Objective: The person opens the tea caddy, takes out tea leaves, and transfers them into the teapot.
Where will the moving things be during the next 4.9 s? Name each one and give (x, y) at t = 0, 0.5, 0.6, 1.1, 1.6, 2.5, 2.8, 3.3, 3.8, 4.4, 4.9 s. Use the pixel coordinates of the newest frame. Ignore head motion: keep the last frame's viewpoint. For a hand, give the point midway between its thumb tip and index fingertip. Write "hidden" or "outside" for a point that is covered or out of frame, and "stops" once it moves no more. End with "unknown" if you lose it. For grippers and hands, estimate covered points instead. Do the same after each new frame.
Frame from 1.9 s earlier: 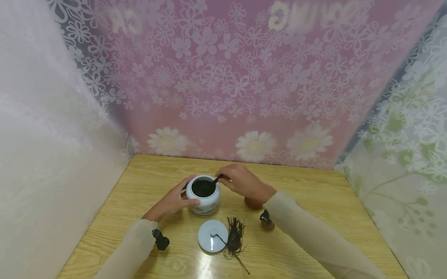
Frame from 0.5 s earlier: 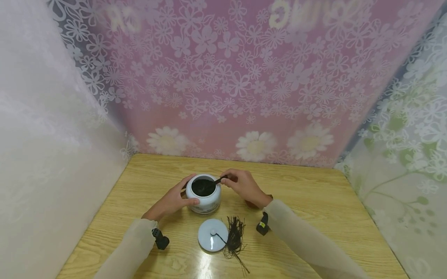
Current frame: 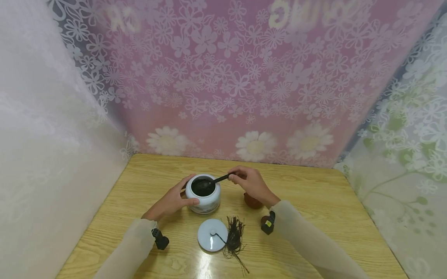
dark wooden tea scoop: (221, 179) (226, 177) (230, 174) (247, 172) (264, 179) (277, 190) (275, 189) (275, 187) (284, 186) (293, 186) (298, 189)
right hand: (233, 175) (243, 172) (247, 171) (266, 169) (283, 177) (292, 187) (288, 185) (289, 182) (303, 183) (311, 187) (315, 189)

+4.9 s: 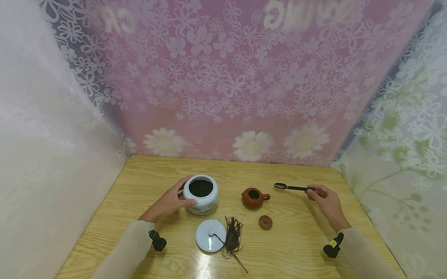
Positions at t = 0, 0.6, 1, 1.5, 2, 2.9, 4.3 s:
dark wooden tea scoop: (295, 188) (297, 192) stops
left hand: (200, 187) (199, 187) (200, 187) (200, 187) (199, 186) (212, 166) (254, 177)
right hand: (312, 188) (312, 193) (310, 198) (308, 203) (305, 203) (288, 188) (268, 210)

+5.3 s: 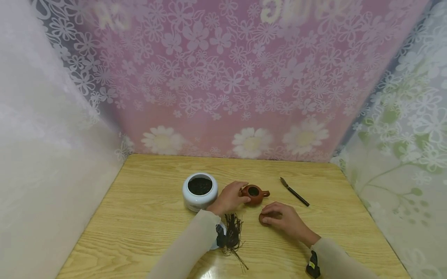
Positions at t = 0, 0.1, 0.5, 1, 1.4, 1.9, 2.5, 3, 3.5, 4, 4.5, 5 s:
small brown clay teapot lid: (265, 219) (265, 219) (268, 202) (264, 188) (258, 189) (255, 189) stops
right hand: (266, 216) (266, 215) (269, 201) (266, 185) (260, 185) (257, 187) (255, 189) (255, 189) (259, 179) (252, 178) (236, 192) (219, 209)

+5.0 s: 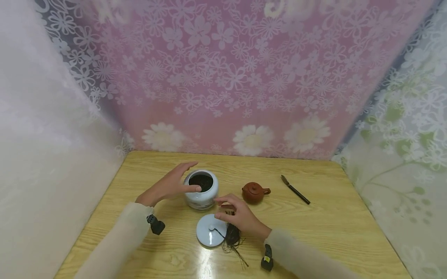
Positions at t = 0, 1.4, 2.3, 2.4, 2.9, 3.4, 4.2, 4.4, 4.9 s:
white ceramic caddy lid with tassel: (212, 230) (215, 224) (213, 186) (211, 185) (201, 177) (198, 178) stops
left hand: (205, 174) (201, 184) stops
right hand: (220, 207) (218, 224) (217, 187) (216, 185) (207, 177) (203, 177) (200, 177) stops

